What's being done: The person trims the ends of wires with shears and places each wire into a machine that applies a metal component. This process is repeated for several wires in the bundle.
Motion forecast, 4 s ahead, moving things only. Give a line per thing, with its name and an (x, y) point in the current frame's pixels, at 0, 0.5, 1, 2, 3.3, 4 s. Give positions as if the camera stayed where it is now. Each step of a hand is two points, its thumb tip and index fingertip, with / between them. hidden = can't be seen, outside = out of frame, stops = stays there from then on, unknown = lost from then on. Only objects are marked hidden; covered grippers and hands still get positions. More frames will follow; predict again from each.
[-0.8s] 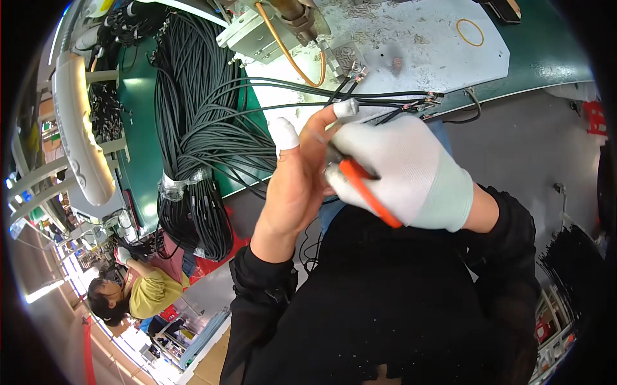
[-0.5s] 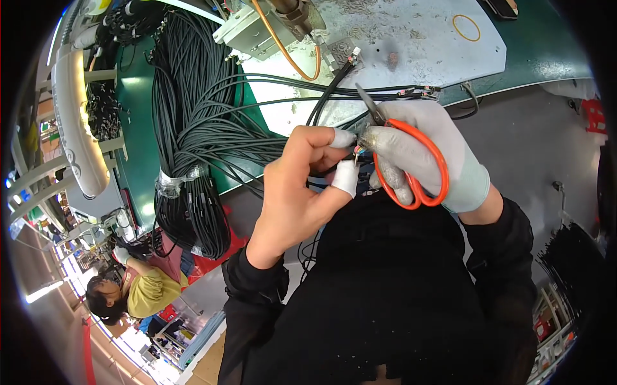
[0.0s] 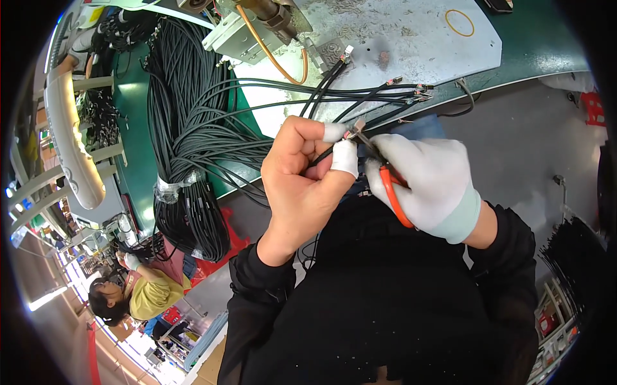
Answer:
orange-handled shears: (386, 173) (375, 168) (392, 114) (348, 42) (412, 178) (391, 153)
black cable with metal connector: (326, 153) (320, 145) (312, 107) (297, 59) (299, 152) (308, 170)
left hand: (351, 146)/(335, 137) (344, 142)/(332, 131) (313, 114)/(310, 107) (298, 63)/(296, 61) (311, 166)/(318, 143) (321, 180)/(317, 165)
right hand: (381, 167)/(385, 154) (367, 143)/(372, 132) (364, 112)/(377, 123) (318, 46)/(344, 56) (385, 198)/(408, 209) (354, 193)/(362, 172)

